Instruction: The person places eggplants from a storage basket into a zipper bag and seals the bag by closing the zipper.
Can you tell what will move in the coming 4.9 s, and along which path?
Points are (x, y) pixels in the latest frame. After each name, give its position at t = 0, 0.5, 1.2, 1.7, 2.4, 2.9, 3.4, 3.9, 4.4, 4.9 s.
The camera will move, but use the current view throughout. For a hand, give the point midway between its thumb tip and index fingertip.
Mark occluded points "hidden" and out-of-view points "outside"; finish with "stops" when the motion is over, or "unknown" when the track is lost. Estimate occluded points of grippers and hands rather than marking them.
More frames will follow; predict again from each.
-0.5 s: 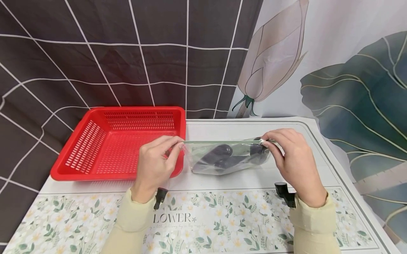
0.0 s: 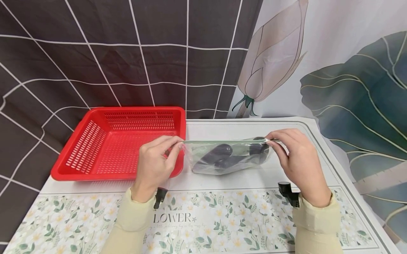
clear zipper bag with eggplants: (228, 156) (228, 156) (228, 155) (228, 155) (228, 156) (228, 157) (227, 166) (227, 179) stops
left hand: (185, 142) (185, 142) (183, 141) (183, 141) (182, 140) (181, 145) (195, 175) (211, 202) (212, 187) (220, 183)
right hand: (272, 141) (275, 140) (280, 140) (282, 140) (287, 140) (286, 142) (283, 170) (260, 201) (250, 174) (243, 171)

